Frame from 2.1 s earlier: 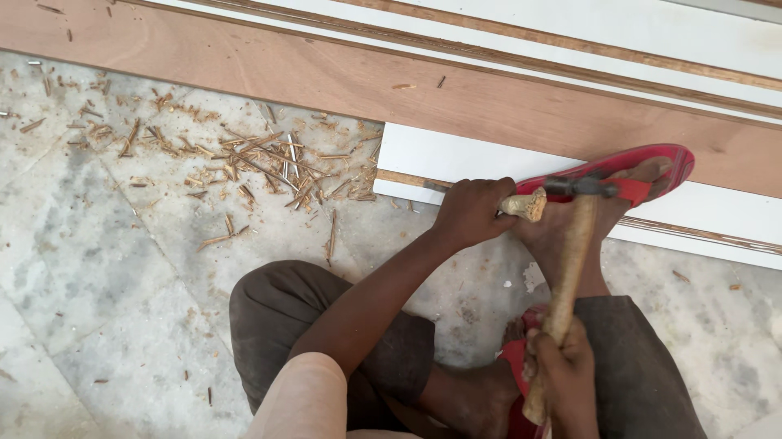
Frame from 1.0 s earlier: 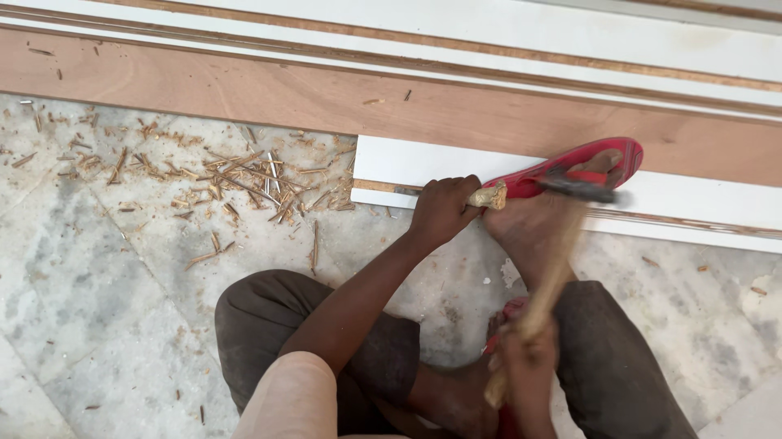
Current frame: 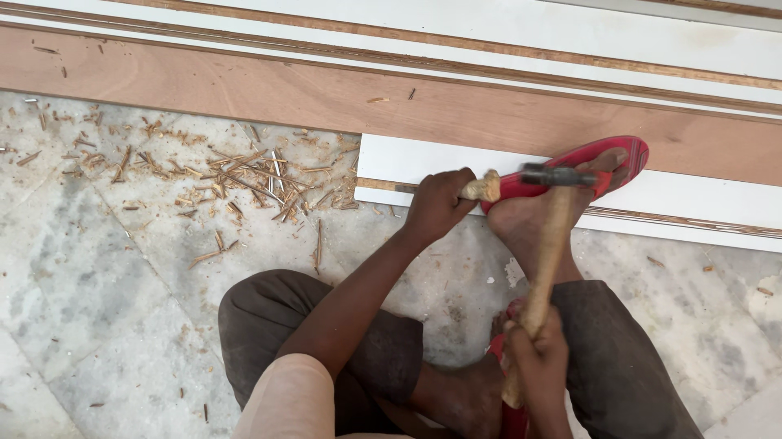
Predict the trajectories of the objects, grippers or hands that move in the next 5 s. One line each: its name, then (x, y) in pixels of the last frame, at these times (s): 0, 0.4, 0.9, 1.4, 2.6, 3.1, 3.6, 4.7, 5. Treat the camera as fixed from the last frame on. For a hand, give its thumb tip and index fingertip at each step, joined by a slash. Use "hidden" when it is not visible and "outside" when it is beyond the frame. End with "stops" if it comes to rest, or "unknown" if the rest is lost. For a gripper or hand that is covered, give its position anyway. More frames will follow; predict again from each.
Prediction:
ball-peen hammer with wooden handle: (546, 262) (544, 262) (564, 268) (609, 265) (642, 260) (564, 260) (521, 261) (552, 259) (507, 267)
chisel with wooden handle: (456, 189) (456, 188) (457, 190) (448, 188) (449, 187) (445, 186) (448, 188) (440, 180) (441, 182)
left hand: (477, 196)/(470, 188) (474, 197)/(468, 188) (475, 198)/(468, 190) (468, 198)/(463, 189) (467, 197)/(462, 189) (464, 197)/(459, 189) (467, 197)/(462, 189) (460, 195)/(457, 184) (460, 193)/(457, 184)
right hand: (513, 328)/(522, 309) (510, 324)/(515, 307) (510, 324)/(520, 307) (550, 324)/(564, 305) (560, 325)/(575, 305) (521, 325)/(532, 310) (499, 323)/(508, 309) (512, 324)/(520, 316) (485, 326)/(491, 312)

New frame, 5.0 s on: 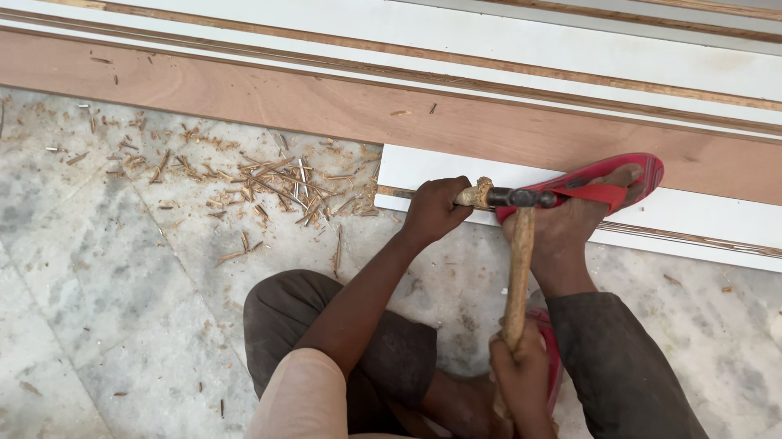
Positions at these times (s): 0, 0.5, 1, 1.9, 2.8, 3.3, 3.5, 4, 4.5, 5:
ball-peen hammer with wooden handle: (518, 280) (538, 279) (563, 278) (513, 274) (613, 267) (606, 265) (523, 266) (514, 270) (541, 282) outside
chisel with wooden handle: (452, 195) (458, 199) (455, 197) (444, 194) (448, 193) (444, 190) (446, 190) (438, 191) (420, 175) (380, 264)
left hand: (471, 206)/(468, 198) (474, 211)/(471, 202) (474, 208)/(470, 200) (461, 201)/(458, 191) (467, 204)/(463, 194) (460, 201)/(457, 192) (460, 200)/(456, 193) (455, 201)/(451, 191) (445, 183)/(439, 167) (434, 278)/(416, 236)
right hand: (495, 340)/(502, 325) (515, 336)/(528, 321) (522, 335)/(535, 323) (499, 329)/(507, 311) (552, 330)/(562, 318) (545, 327)/(557, 317) (505, 324)/(516, 309) (502, 326)/(511, 306) (520, 347)/(527, 324) outside

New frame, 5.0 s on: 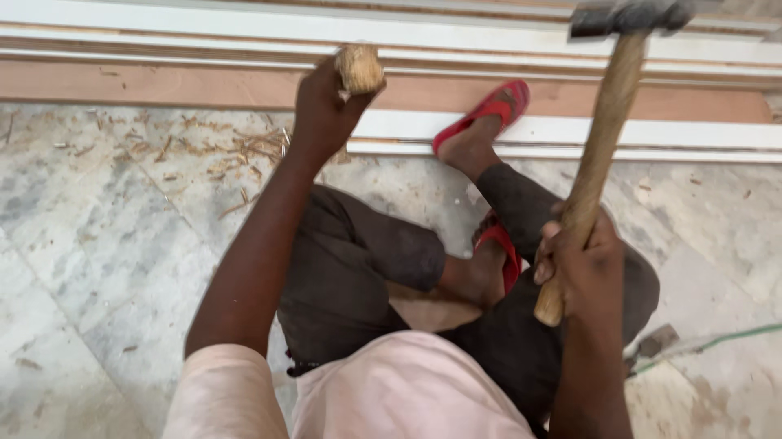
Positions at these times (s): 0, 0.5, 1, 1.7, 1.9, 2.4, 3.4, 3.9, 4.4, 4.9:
ball-peen hammer with wooden handle: (600, 146) (589, 194) (546, 157) (450, 204) (441, 208) (435, 212) (515, 101) (521, 96) (510, 141) (503, 148)
chisel with wooden handle: (347, 83) (377, 77) (399, 85) (416, 91) (415, 98) (418, 104) (424, 112) (430, 116) (442, 128) (435, 144)
left hand: (379, 86)/(367, 61) (395, 85)/(380, 73) unknown
right hand: (549, 226)/(555, 213) (563, 214)/(569, 193) (530, 178)/(529, 169) (439, 206)/(440, 210) (429, 210)/(431, 216) (423, 216)/(425, 220) (472, 140)/(484, 132) (488, 133)/(498, 130) (490, 155)/(490, 159) (486, 163)/(486, 165)

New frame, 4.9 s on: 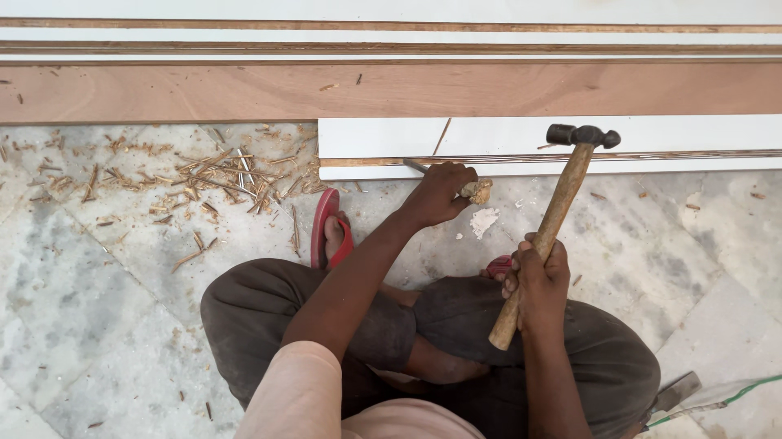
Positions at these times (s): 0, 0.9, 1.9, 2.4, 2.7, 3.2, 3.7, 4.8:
ball-peen hammer with wooden handle: (551, 222) (531, 237) (532, 228) (540, 234) (559, 233) (576, 221) (515, 233) (571, 223)
chisel with wooden handle: (455, 183) (451, 166) (452, 153) (466, 158) (451, 156) (459, 149) (455, 154) (465, 151)
left hand: (469, 200)/(473, 184) (470, 182)/(468, 156) (475, 167)/(473, 138) (481, 166)/(480, 151) (472, 167)/(472, 151) (477, 158)/(476, 141) (475, 164)/(473, 150) (485, 161)/(482, 145)
right hand: (527, 243)/(526, 240) (512, 263)/(514, 253) (511, 250)/(510, 242) (515, 262)/(516, 257) (529, 259)/(529, 251) (533, 254)/(537, 245) (502, 257)/(503, 249) (541, 252)/(544, 240)

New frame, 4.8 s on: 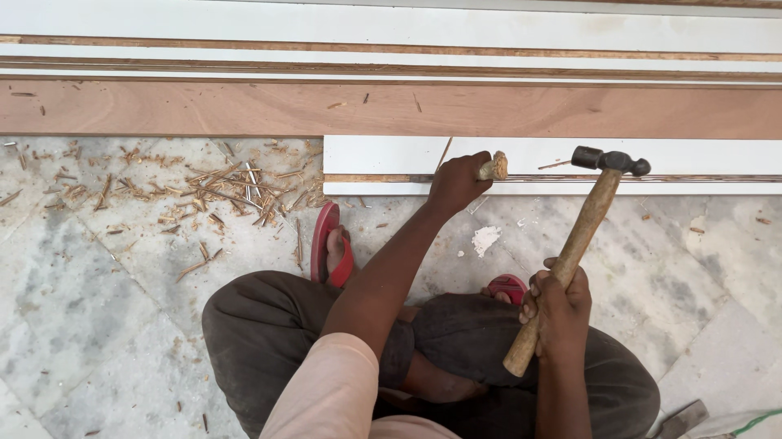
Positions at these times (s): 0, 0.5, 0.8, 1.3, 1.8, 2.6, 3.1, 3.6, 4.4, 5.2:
ball-peen hammer with wooden handle: (575, 246) (538, 240) (522, 246) (522, 238) (559, 238) (550, 241) (527, 246) (539, 241) (573, 231) (513, 249)
chisel with wooden handle: (470, 172) (468, 168) (461, 169) (451, 166) (432, 164) (439, 151) (463, 170) (461, 181) (460, 185) (445, 183)
white laminated board with groove: (552, 166) (552, 166) (552, 166) (552, 166) (552, 166) (552, 166) (552, 166) (540, 180) stops
left hand: (490, 182)/(487, 166) (488, 172)/(484, 163) (482, 173)/(479, 162) (472, 170)/(469, 158) (458, 169)/(453, 153) (466, 161)/(459, 150) (485, 171)/(479, 157) (482, 181)/(475, 172) (479, 189)/(475, 176) (468, 185)/(461, 173)
right hand: (545, 275)/(548, 263) (519, 265)/(521, 255) (506, 267)/(509, 258) (505, 262)/(506, 253) (528, 260)/(532, 250) (525, 266)/(526, 254) (512, 272)/(514, 259) (512, 271)/(515, 258) (527, 269)/(533, 257) (501, 275)/(502, 261)

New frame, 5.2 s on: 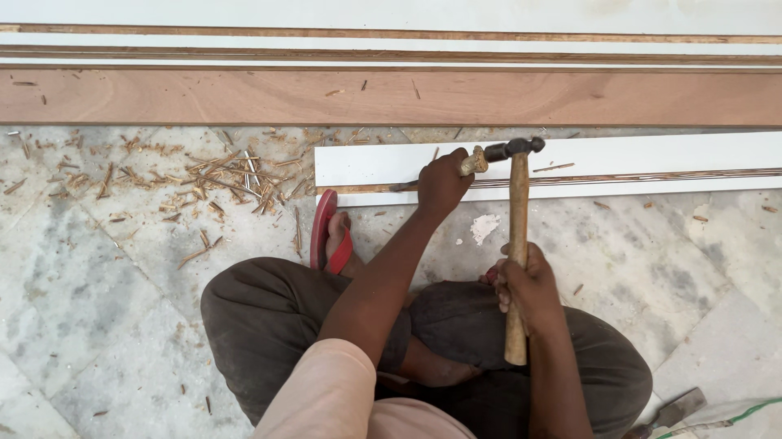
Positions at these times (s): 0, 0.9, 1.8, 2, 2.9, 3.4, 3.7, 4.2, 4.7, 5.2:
ball-peen hammer with wooden handle: (518, 238) (523, 240) (514, 256) (580, 237) (614, 248) (564, 250) (537, 256) (539, 264) (531, 263) (593, 259)
chisel with wooden handle: (451, 172) (438, 183) (454, 191) (450, 182) (452, 185) (450, 183) (446, 179) (446, 180) (443, 181) (451, 184)
left hand: (474, 174)/(467, 162) (459, 187)/(453, 177) (477, 203)/(477, 189) (472, 193)/(469, 183) (474, 199)/(475, 180) (470, 194)/(468, 179) (469, 190)/(465, 177) (467, 191)/(465, 176) (463, 191)/(460, 181) (468, 195)/(470, 175)
right hand: (506, 263)/(507, 250) (505, 269)/(506, 257) (500, 278)/(500, 271) (529, 278)/(534, 267) (548, 281)/(558, 271) (519, 283)/(523, 273) (515, 282)/(515, 274) (510, 287)/(514, 279) (496, 289)/(500, 282) (550, 284)/(557, 271)

